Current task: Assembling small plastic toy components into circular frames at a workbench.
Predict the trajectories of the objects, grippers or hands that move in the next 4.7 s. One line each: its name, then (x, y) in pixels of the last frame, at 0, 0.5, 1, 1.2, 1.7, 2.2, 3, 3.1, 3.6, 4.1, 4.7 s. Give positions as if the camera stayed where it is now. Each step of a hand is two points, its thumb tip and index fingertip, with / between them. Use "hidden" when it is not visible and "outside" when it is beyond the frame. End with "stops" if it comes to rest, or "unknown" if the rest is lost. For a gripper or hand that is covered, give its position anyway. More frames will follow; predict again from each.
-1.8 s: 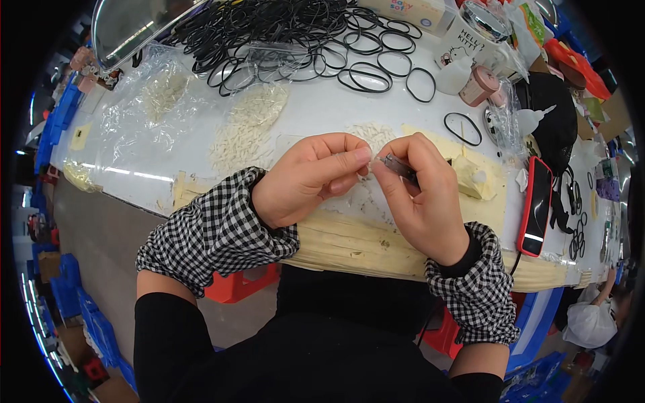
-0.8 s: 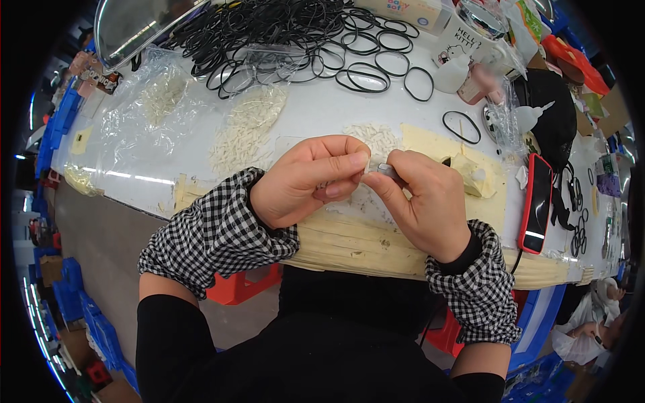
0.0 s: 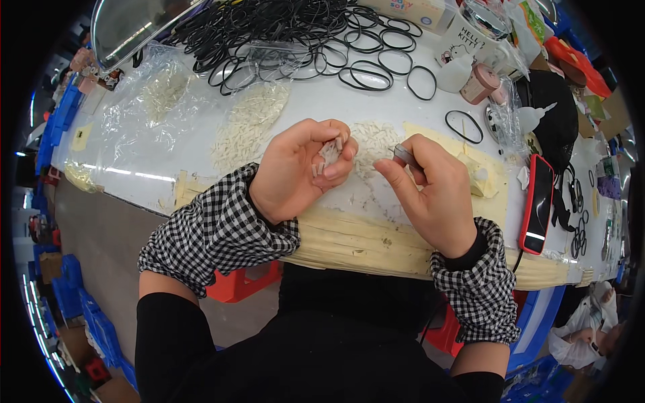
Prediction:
grey metal craft knife: (403, 154) (373, 171) (401, 166) (404, 164) (408, 175) (388, 163) (387, 168) (387, 167) (396, 163) stops
small white plastic piece: hidden hidden (373, 154) (373, 152) (371, 158) (369, 164) (369, 167) (369, 167) (350, 149) hidden hidden
left hand: (327, 126)/(339, 143) (333, 121)/(338, 142) (362, 151)/(374, 169) (363, 149)/(370, 168) (361, 143)/(365, 162) (358, 142)/(367, 161) (358, 142)/(365, 164) (359, 142)/(366, 165) (344, 131)/(354, 150) (209, 78)/(219, 94) (206, 92)/(223, 89)
right hand: (379, 168)/(406, 168) (379, 179)/(384, 169) (385, 168)/(390, 156) (386, 169)/(389, 155) (387, 173)/(385, 159) (364, 175)/(394, 175) (364, 180)/(394, 181) (364, 178)/(395, 182) (367, 177)/(402, 180) (376, 173)/(407, 180) (375, 174)/(404, 178)

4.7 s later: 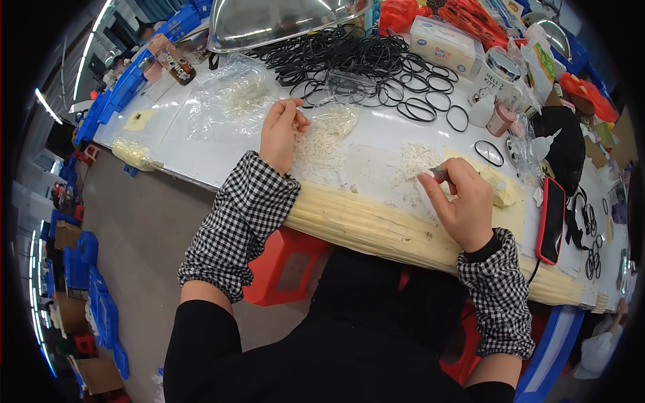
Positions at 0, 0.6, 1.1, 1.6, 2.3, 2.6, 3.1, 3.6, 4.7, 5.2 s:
grey metal craft knife: (439, 173) (457, 178) (469, 206) (469, 199) (456, 189) (450, 184) (467, 192) (462, 200) (450, 173) (448, 180)
left hand: (289, 101)/(302, 103) (301, 101)/(312, 113) (388, 180)/(391, 159) (408, 166)/(407, 160) (418, 153)/(410, 148) (396, 127)/(392, 123) (424, 150)/(424, 141) (438, 175)/(437, 158) (430, 159)/(433, 171) (430, 164)/(436, 175)
right hand: (423, 178)/(443, 183) (445, 180)/(462, 188) (467, 202)/(477, 207) (466, 192)/(477, 202) (472, 191)/(483, 198) (444, 181)/(460, 182) (459, 181)/(468, 170) (446, 190)/(453, 184) (429, 182)/(459, 180) (428, 188)/(459, 187)

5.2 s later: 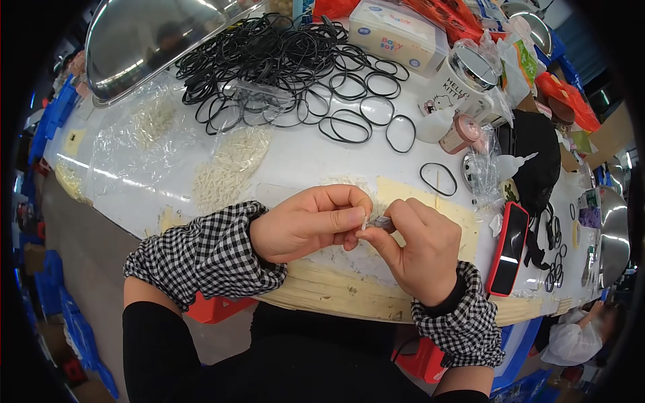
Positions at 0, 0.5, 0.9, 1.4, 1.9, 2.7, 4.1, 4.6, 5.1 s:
grey metal craft knife: (383, 223) (383, 224) (386, 223) (354, 249) (380, 240) (367, 252) (375, 222) (359, 248) (344, 252)
small white plastic piece: hidden hidden hidden hidden (365, 219) (357, 222) (354, 224) (335, 168) hidden
left hand: (357, 210)/(365, 221) (356, 213)/(364, 222) (358, 203)/(362, 217) (322, 157)/(339, 157) (353, 199)/(365, 203) (354, 200)/(359, 221) (356, 200)/(353, 223) (330, 152)/(339, 162) (337, 163)/(351, 175)
right hand: (355, 236)/(397, 230) (356, 236)/(396, 230) (359, 233)/(395, 229) (377, 247)/(373, 241) (377, 234)/(376, 216) (354, 235)/(367, 222) (351, 230)/(386, 232) (354, 250)/(367, 242) (358, 243)/(357, 237)

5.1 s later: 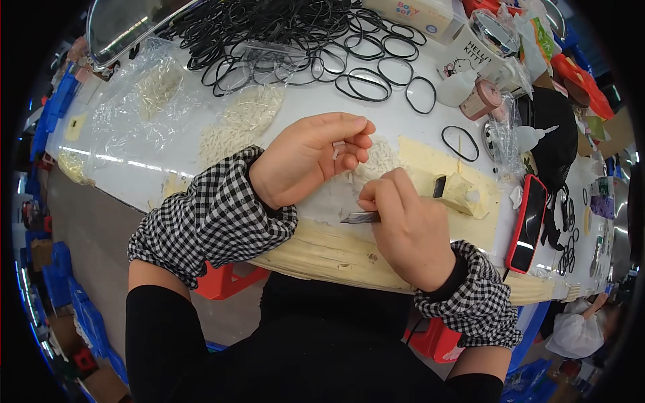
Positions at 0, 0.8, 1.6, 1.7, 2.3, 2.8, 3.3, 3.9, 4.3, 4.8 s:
grey metal craft knife: (363, 217) (397, 202) (402, 181) (404, 178) (401, 179) (402, 178) (402, 180) (399, 219) (386, 211) (379, 208)
small white plastic piece: hidden (383, 180) (382, 169) (382, 167) (382, 175) (383, 176) (382, 178) hidden hidden hidden
left hand: (356, 119)/(372, 132) (383, 163)/(379, 184) (379, 149)/(383, 170) (379, 146)/(383, 169) (377, 156)/(384, 179) (374, 157)/(380, 180) (376, 160)/(382, 184) (341, 120)/(350, 130) (337, 120)/(347, 130) (365, 134)/(369, 151)
right hand: (379, 207)/(378, 199) (389, 200)/(393, 186) (378, 191)/(398, 180) (376, 192)/(399, 180) (374, 189)/(411, 188) (373, 187)/(410, 189) (373, 189)/(408, 189) (397, 230)/(402, 215) (388, 221)/(393, 207) (388, 210)/(386, 195)

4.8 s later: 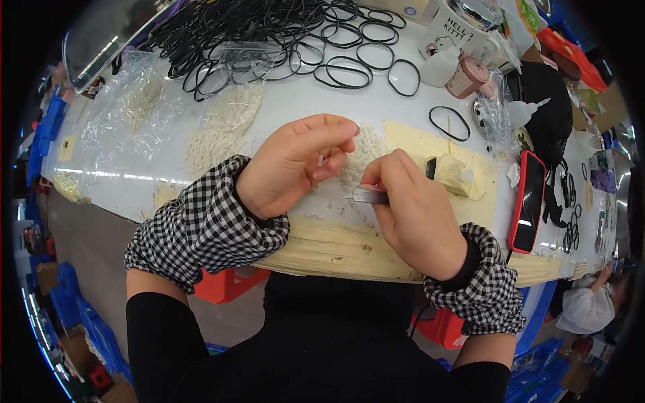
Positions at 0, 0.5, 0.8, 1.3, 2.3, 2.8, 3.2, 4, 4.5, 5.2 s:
grey metal craft knife: (370, 196) (392, 196) (397, 197) (401, 193) (401, 193) (402, 163) (390, 166) (388, 169) (387, 168) (401, 173)
left hand: (347, 121)/(354, 139) (357, 145)/(370, 162) (358, 142)/(368, 162) (363, 149)/(366, 166) (359, 147)/(371, 158) (355, 140)/(366, 160) (358, 146)/(363, 164) (359, 151)/(360, 167) (354, 142)/(355, 161) (363, 141)/(365, 152)
right hand: (380, 198)/(375, 182) (378, 169)/(385, 158) (378, 168)/(385, 159) (380, 169)/(391, 164) (382, 172)/(378, 149) (368, 175)/(386, 152) (362, 177)/(401, 172) (362, 180)/(397, 181) (361, 180)/(397, 177) (392, 176)/(393, 158)

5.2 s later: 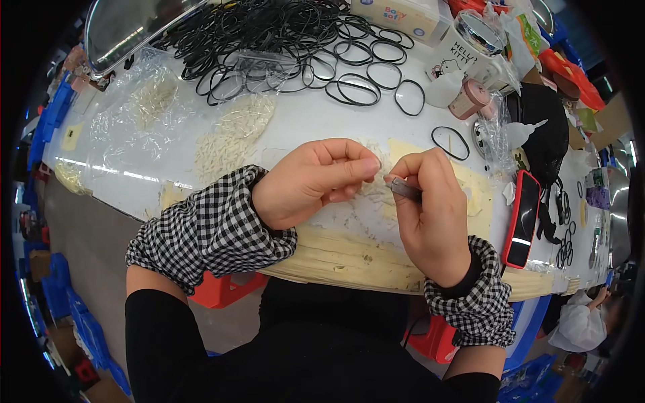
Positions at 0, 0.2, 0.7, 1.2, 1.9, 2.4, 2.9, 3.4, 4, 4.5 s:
grey metal craft knife: (405, 189) (406, 191) (395, 180) (392, 183) (398, 190) (373, 202) (401, 196) (395, 177) (394, 181) (365, 198)
small white plastic piece: (388, 178) (385, 178) (374, 173) (375, 178) hidden hidden hidden hidden hidden hidden
left hand: (372, 158)/(373, 168) (375, 168)/(376, 178) (366, 157)/(376, 178) (368, 163)/(378, 183) (331, 126)/(343, 133) (346, 135)/(354, 148) (370, 158)/(380, 175) (364, 159)/(375, 171) (366, 162)/(371, 174) (318, 118)/(328, 119)
right hand: (396, 192)/(398, 176) (396, 191)/(401, 177) (369, 190)/(402, 185) (369, 191)/(401, 191) (386, 196)/(400, 189) (388, 208)/(385, 191) (380, 196)/(392, 179) (371, 186)/(403, 184) (370, 190)/(402, 190) (374, 203)/(373, 191)

